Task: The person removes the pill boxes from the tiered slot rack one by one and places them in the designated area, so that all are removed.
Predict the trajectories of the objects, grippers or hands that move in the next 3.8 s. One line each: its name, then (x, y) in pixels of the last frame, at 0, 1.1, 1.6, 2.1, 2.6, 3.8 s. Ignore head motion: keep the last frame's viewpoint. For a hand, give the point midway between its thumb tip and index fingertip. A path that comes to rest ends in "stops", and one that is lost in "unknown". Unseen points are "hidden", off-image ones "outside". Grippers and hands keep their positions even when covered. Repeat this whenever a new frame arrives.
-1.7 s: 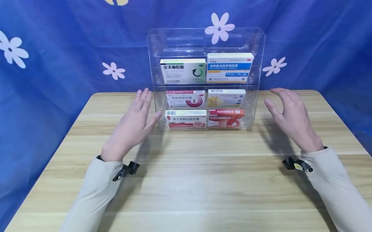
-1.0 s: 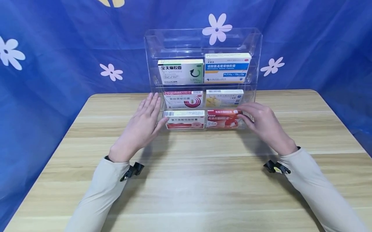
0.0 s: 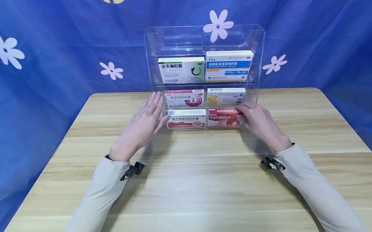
red pill box: (225, 119) (229, 115) (233, 109) (234, 117) (228, 136) (223, 140)
right hand: (227, 112) (236, 108) (239, 104) (240, 111) (230, 126) (215, 149)

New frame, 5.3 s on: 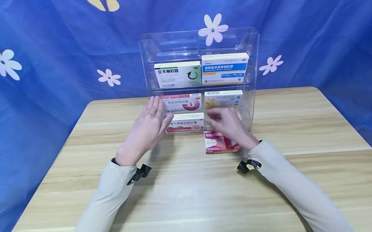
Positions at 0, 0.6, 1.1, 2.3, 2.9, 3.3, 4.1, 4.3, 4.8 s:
white pill box with red stripe: (184, 123) (185, 123) (183, 123) (187, 117) (197, 125) (191, 134) (184, 141) (183, 141) (183, 144)
right hand: (196, 117) (193, 115) (191, 117) (199, 111) (208, 119) (203, 126) (193, 130) (191, 130) (190, 132)

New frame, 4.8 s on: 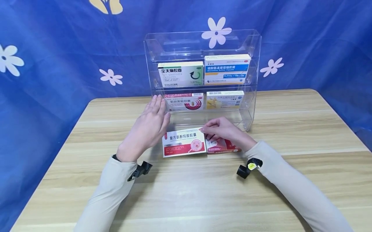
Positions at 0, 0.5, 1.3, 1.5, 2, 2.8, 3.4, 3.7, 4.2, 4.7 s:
right hand: (191, 131) (193, 130) (185, 148) (186, 148) (186, 148) (208, 142) (211, 135) (224, 103) (231, 93) (232, 93)

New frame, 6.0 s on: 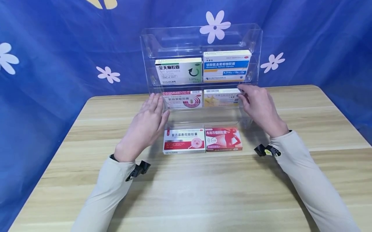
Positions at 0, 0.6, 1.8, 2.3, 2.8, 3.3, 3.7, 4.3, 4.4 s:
yellow and white pill box: (223, 97) (224, 92) (230, 133) (231, 141) (230, 148) (228, 153) (228, 157) stops
right hand: (229, 91) (233, 86) (240, 126) (241, 135) (239, 141) (237, 145) (236, 148) (235, 151) (235, 152)

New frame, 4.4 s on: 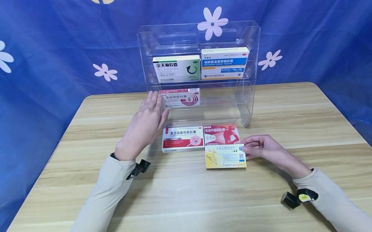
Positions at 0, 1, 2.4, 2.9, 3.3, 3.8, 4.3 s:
right hand: (233, 149) (234, 149) (221, 164) (221, 163) (221, 161) (221, 143) (207, 120)

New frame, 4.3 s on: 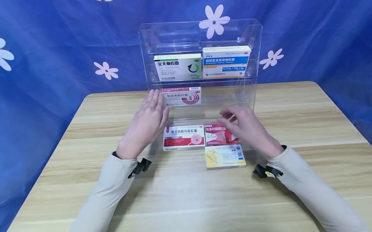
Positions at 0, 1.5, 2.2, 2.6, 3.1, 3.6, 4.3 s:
white pill box with pink arcs: (181, 97) (182, 96) (181, 97) (182, 95) (186, 90) (189, 92) (197, 104)
right hand: (209, 119) (191, 90) (189, 90) (190, 88) (195, 85) (199, 86) (207, 98)

